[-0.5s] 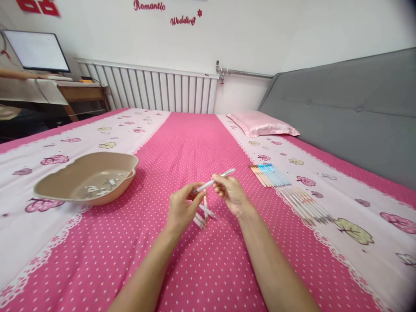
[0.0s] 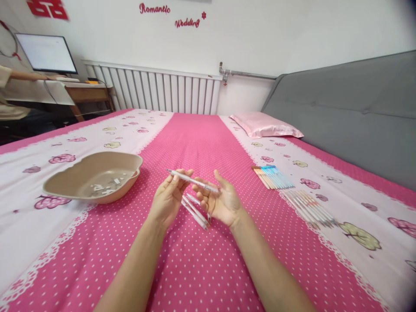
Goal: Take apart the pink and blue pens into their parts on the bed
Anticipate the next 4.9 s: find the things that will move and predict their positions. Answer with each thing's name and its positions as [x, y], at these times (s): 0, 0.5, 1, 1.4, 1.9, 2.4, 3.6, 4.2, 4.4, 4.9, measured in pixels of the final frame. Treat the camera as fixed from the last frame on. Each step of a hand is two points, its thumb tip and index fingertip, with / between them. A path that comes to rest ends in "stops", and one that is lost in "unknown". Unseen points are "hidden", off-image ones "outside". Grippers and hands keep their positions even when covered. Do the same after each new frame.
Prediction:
pale lilac pen: [194, 181] [194, 187] [190, 192] [205, 189] [211, 180] [215, 180] [234, 174] [215, 184] [215, 183] [224, 180]
thin white pen refill: hidden hidden hidden hidden hidden hidden [224, 185] [199, 183] stops
lilac pen grip section: hidden hidden hidden hidden hidden hidden [200, 191] [191, 189] [191, 186] [215, 184]
left hand: [182, 175]/[185, 173] [192, 181]/[195, 175] [192, 183]/[183, 189] [205, 195]/[204, 189] [206, 191]/[207, 199] [210, 192]/[210, 197] [206, 193]/[201, 200] [200, 188]/[194, 192] [199, 186]/[194, 190] [196, 188]/[195, 189]
right hand: [210, 173]/[196, 181] [196, 189]/[197, 201] [195, 193]/[194, 199] [210, 186]/[203, 185] [219, 178]/[222, 159] [209, 180]/[214, 171] [228, 175]/[225, 180] [197, 197]/[199, 193] [197, 194]/[198, 192] [214, 187]/[217, 191]

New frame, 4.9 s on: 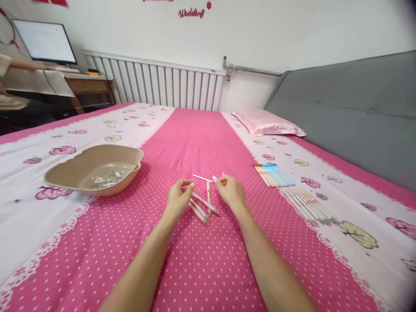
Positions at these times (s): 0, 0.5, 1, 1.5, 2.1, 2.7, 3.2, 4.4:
peach pink pen: [209, 197] [215, 179] [215, 174] [218, 176] [219, 172] stops
left hand: [196, 183]/[195, 184] [209, 193]/[206, 188] [205, 189]/[205, 182] [209, 185]/[216, 196] [201, 181]/[203, 184] [199, 181]/[199, 179] [206, 186]/[202, 176] [196, 177]/[201, 190]
right hand: [214, 183]/[217, 187] [211, 178]/[213, 184] [213, 168]/[216, 179] [214, 170]/[216, 178] [219, 166]/[221, 173] [220, 167]/[222, 173] [222, 168]/[222, 172] [227, 169]/[226, 168]

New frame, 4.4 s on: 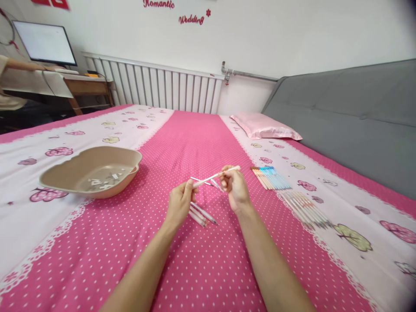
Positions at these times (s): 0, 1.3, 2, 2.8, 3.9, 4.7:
pale lilac pen: [204, 212] [204, 212] [204, 212] [199, 211] [208, 183] [209, 180]
peach pen grip section: hidden [187, 181] [217, 184] hidden hidden hidden
left hand: [195, 180]/[199, 193] [189, 186]/[189, 183] [200, 195]/[200, 192] [183, 191]/[189, 187] [203, 192]/[202, 190] [197, 183]/[204, 192]
right hand: [225, 172]/[224, 171] [214, 179]/[214, 184] [221, 177]/[221, 178] [206, 220]/[204, 219] [202, 180]/[204, 181] [206, 178]/[204, 179]

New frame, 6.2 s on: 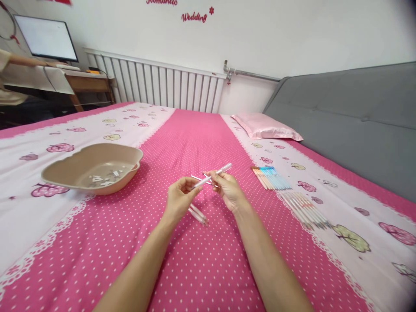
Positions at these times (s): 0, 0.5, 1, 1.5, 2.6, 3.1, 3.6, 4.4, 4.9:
pale lilac pen: [213, 176] [213, 175] [218, 172] [221, 169] hidden hidden hidden hidden hidden
light pink pen: [198, 211] [198, 211] [198, 211] [198, 211] [198, 211] [198, 211] [191, 208] [203, 179] [206, 176]
lilac pen grip section: hidden hidden hidden [194, 185] [188, 178] [210, 176] hidden hidden hidden
left hand: [205, 187]/[199, 183] [204, 187]/[199, 181] [189, 177]/[192, 195] [191, 178]/[192, 196] [199, 185]/[198, 190] [189, 184]/[188, 185] [178, 195]/[182, 193] [199, 189]/[196, 188] [204, 190]/[204, 192]
right hand: [211, 171]/[208, 175] [211, 172]/[208, 175] [214, 169]/[213, 172] [210, 174]/[208, 175] [193, 185]/[189, 187] [210, 185]/[206, 174] [193, 204]/[193, 201] [199, 178]/[202, 183] [203, 176]/[201, 181]

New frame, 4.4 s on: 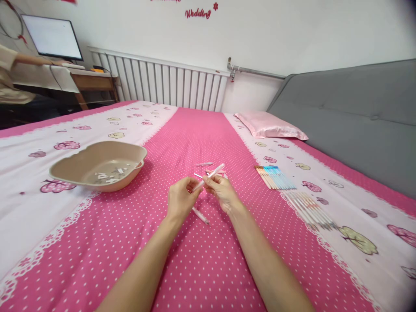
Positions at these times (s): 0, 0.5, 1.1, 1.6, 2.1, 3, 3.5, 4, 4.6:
light pink pen: [210, 176] [213, 174] [215, 171] [215, 170] [215, 170] [240, 162] [235, 164] [232, 166] [221, 168]
left hand: [202, 187]/[200, 186] [208, 188]/[207, 191] [205, 182]/[204, 184] [205, 182]/[204, 184] [206, 182]/[203, 182] [196, 176]/[199, 189] [201, 182]/[202, 193] [194, 187]/[194, 185] [192, 204]/[186, 198]
right hand: [203, 176]/[206, 181] [207, 175]/[204, 180] [213, 169]/[207, 170] [212, 169]/[207, 169] [213, 169]/[207, 169] [230, 162]/[228, 162] [223, 168]/[230, 172] [216, 175]/[222, 177] unknown

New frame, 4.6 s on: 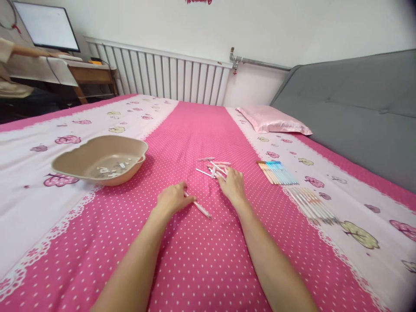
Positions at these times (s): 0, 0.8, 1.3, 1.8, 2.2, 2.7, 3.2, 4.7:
light pink pen: [198, 205] [209, 172] [212, 169] [216, 165] [216, 165] [216, 165] [214, 166] [230, 165]
left hand: [194, 199]/[187, 192] [208, 183]/[203, 182] [204, 174]/[208, 188] [203, 175]/[201, 177] [205, 177]/[198, 171] [195, 169]/[197, 176] [196, 169]/[199, 188] [204, 184]/[205, 178]

